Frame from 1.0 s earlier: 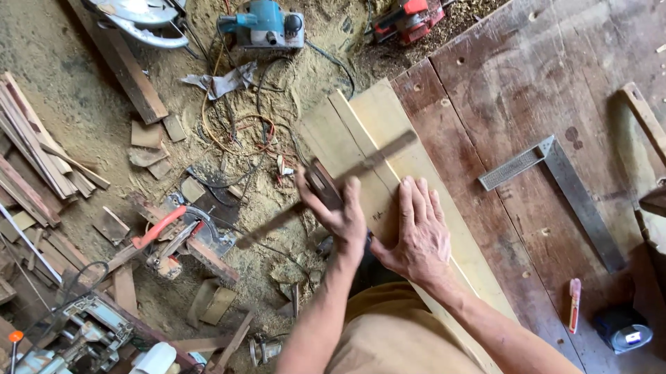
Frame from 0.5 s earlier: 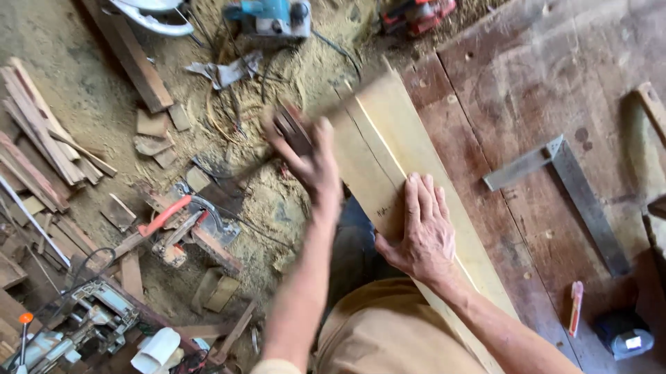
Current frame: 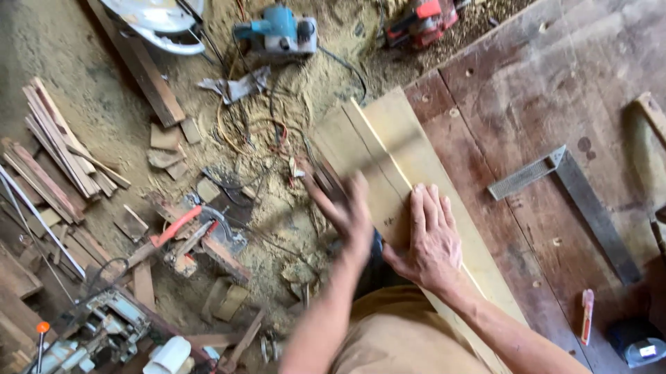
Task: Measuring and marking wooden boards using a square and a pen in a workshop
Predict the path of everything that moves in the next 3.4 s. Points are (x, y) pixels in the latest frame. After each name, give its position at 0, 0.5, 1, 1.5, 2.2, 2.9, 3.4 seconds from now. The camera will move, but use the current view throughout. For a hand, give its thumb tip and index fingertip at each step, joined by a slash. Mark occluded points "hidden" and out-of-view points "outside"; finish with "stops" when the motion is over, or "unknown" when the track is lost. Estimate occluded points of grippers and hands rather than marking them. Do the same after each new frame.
wooden marking gauge: (331, 185) (315, 164) (312, 162) (329, 179) (302, 99) (302, 71) (325, 2)
narrow pale wooden board: (398, 216) (398, 218) (404, 221) (406, 225) (452, 287) (432, 247) (449, 246)
left hand: (359, 167)/(303, 160) (341, 150)/(285, 148) (341, 160)/(290, 163) (347, 156)/(292, 153) (304, 88)/(285, 92) (320, 63)/(300, 36) outside
right hand: (385, 250)/(416, 190) (385, 251)/(413, 191) (384, 251)/(411, 192) (384, 250)/(412, 189) (397, 251)/(404, 204) (412, 271)/(416, 200) (440, 239)/(438, 186)

